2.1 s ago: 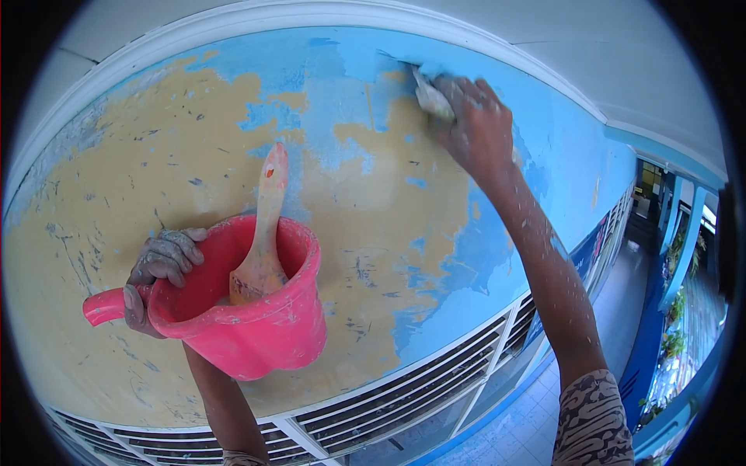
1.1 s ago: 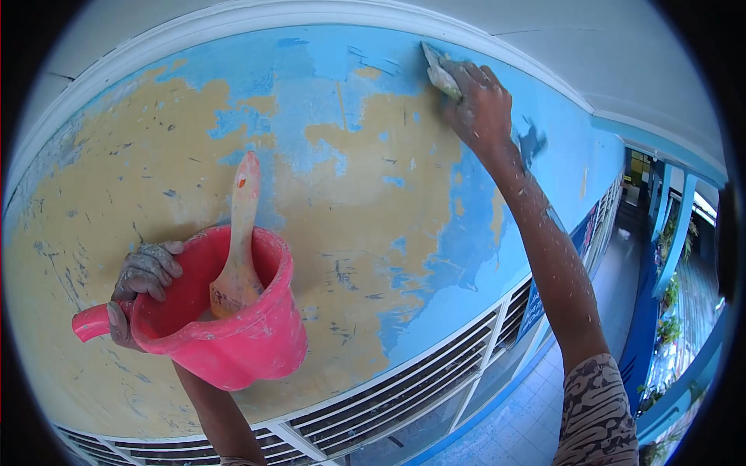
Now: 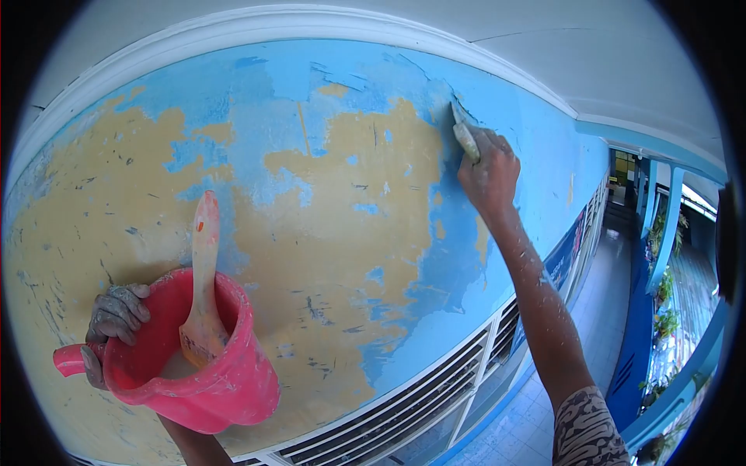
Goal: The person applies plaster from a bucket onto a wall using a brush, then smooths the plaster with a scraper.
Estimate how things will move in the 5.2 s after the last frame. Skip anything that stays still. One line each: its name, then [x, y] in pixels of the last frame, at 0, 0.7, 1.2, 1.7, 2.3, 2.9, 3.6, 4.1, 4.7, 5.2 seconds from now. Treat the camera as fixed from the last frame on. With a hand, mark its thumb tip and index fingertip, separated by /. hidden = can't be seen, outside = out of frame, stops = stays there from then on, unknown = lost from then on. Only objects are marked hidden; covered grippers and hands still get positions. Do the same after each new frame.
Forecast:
pink plastic scoop bucket: [189, 353] [190, 355] [192, 354] [189, 356] [193, 355] [194, 356] [193, 356] [194, 360] outside outside
wooden-handled paint brush: [203, 301] [202, 301] [202, 300] [195, 299] [201, 303] [203, 302] [209, 301] [208, 301] outside outside
wide metal scraper: [465, 133] [436, 241] [429, 262] [451, 224] [452, 251] [426, 272] [398, 274] [394, 243] [406, 347] [423, 432]
right hand: [472, 159]/[463, 134] [438, 277]/[435, 229] [427, 292]/[430, 250] [454, 256]/[455, 215] [453, 267]/[454, 242] [428, 295]/[426, 252] [386, 310]/[368, 261] [376, 263]/[365, 227] [395, 361]/[379, 341] [423, 439]/[420, 428]

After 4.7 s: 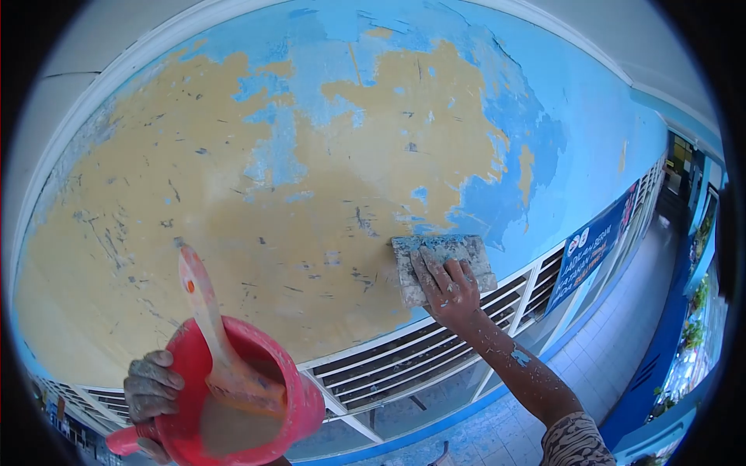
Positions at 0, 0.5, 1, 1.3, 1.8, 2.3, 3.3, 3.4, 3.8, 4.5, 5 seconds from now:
pink plastic scoop bucket: [237, 394] [294, 438] [351, 434] [375, 426] [409, 425] [426, 420] [399, 403] [396, 399] [382, 391] [407, 384] [413, 388]
wooden-handled paint brush: [226, 355] [280, 405] [340, 406] [368, 401] [403, 400] [424, 397] [407, 389] [404, 385] [387, 377] hidden hidden
wide metal scraper: [442, 268] [448, 368] [460, 406] [448, 402] [463, 408] [477, 412] [482, 416] [489, 411] [487, 370] [373, 326] [370, 332]
left hand: [136, 425]/[167, 411] outside/[233, 457] outside/[321, 455] outside/[347, 443] [393, 460]/[378, 446] [414, 446]/[405, 421] [372, 408]/[371, 381] [371, 399]/[369, 373] [361, 390]/[354, 364] [366, 380]/[362, 363] [372, 384]/[371, 374]
right hand: [430, 281]/[418, 259] [447, 375]/[447, 363] [456, 396]/[458, 392] [455, 384]/[445, 381] [459, 390]/[442, 380] [467, 403]/[465, 393] [508, 417]/[490, 408] [504, 407]/[491, 403] [476, 397]/[483, 374] [364, 341]/[388, 317] [367, 342]/[390, 319]

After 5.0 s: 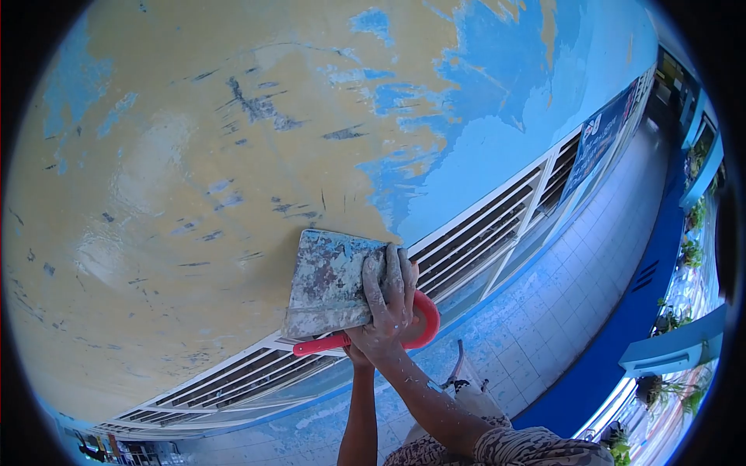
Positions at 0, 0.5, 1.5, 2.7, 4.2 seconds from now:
pink plastic scoop bucket: [420, 324] [421, 326] [366, 351] [323, 409] [278, 428]
wooden-handled paint brush: hidden hidden hidden [324, 385] [269, 402]
wide metal scraper: [343, 284] [345, 282] hidden hidden [348, 234]
left hand: [368, 327]/[365, 314] [373, 330]/[365, 320] [347, 335]/[343, 317] [292, 423]/[283, 382] [239, 455]/[224, 406]
right hand: [342, 297]/[369, 258] [361, 285]/[380, 249] unknown

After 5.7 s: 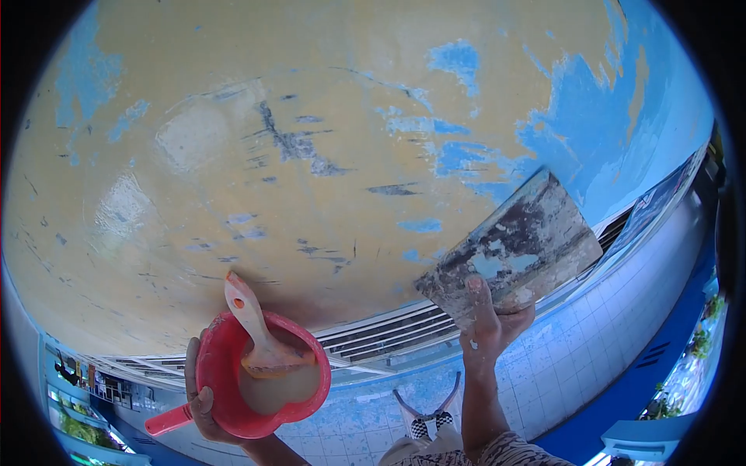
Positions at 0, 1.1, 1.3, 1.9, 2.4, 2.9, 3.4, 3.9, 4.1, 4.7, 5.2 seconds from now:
wide metal scraper: [511, 250] [509, 250] [509, 243] [525, 240] [511, 247] [485, 249] [480, 246] [547, 193] [568, 176] [568, 168] [540, 52]
left hand: [199, 393]/[193, 340] [204, 392]/[193, 371] [214, 397]/[196, 376] [201, 390]/[194, 359] [197, 388]/[193, 360] [191, 389]/[194, 342] [197, 388]/[199, 348] [194, 387]/[197, 339] [193, 387]/[200, 340] stops
right hand: [475, 293]/[486, 271] [469, 290]/[488, 257] [468, 272]/[503, 247] [481, 272]/[510, 240] [469, 273]/[492, 252] [448, 291]/[486, 270] [445, 282]/[475, 257] [519, 233]/[542, 207] [543, 196]/[551, 180] [539, 179]/[544, 156] [517, 111]/[541, 91]

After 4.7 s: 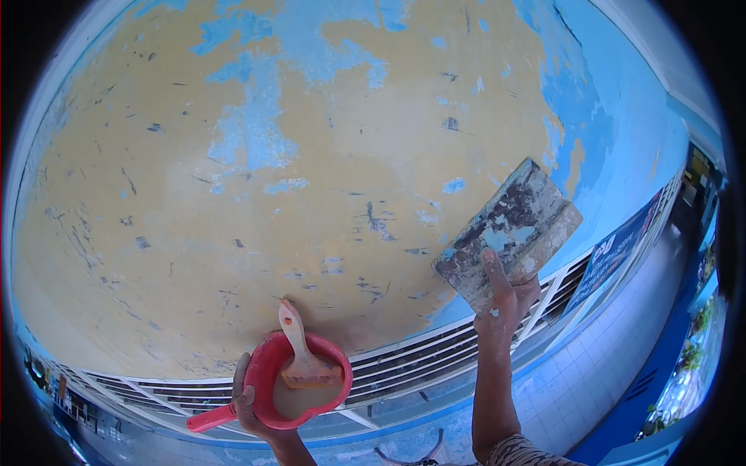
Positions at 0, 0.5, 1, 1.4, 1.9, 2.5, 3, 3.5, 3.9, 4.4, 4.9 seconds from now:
wide metal scraper: [509, 235] [494, 181] [518, 206] [516, 247] [501, 217] [515, 266] [531, 265] [538, 215] [544, 245] [546, 243] [556, 218]
right hand: [492, 243]/[497, 230] [478, 214]/[494, 198] [503, 215]/[508, 194] [511, 257]/[513, 234] [480, 236]/[493, 225] [494, 274]/[507, 258] [518, 272]/[529, 261] [513, 256]/[536, 243] [534, 257]/[540, 246] [539, 246]/[544, 236] [547, 234]/[552, 221]

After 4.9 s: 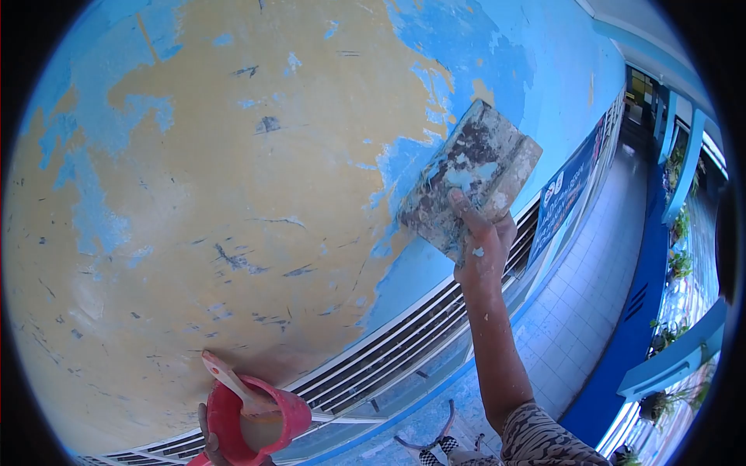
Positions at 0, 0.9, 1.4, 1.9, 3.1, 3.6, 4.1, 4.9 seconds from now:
pink plastic scoop bucket: [255, 419] [254, 422] [254, 421] [253, 422] [256, 419] [255, 421] [306, 454] outside
wooden-handled paint brush: [247, 394] [248, 393] [248, 393] [248, 394] [249, 393] [248, 393] [310, 432] outside
wide metal scraper: [471, 181] [463, 170] [458, 141] [469, 144] [442, 139] [441, 234] [471, 389] [385, 417]
left hand: [214, 443]/[198, 408] [205, 438]/[202, 405] [207, 437]/[203, 405] [206, 439]/[203, 403] [208, 437]/[205, 403] [207, 437]/[206, 402] outside/[261, 433] outside/[363, 450]
right hand: [461, 204]/[468, 185] [444, 196]/[460, 171] [435, 192]/[456, 145] [448, 172]/[469, 133] [431, 184]/[443, 161] [425, 255]/[438, 233] [475, 400]/[480, 394] [402, 430]/[400, 425]

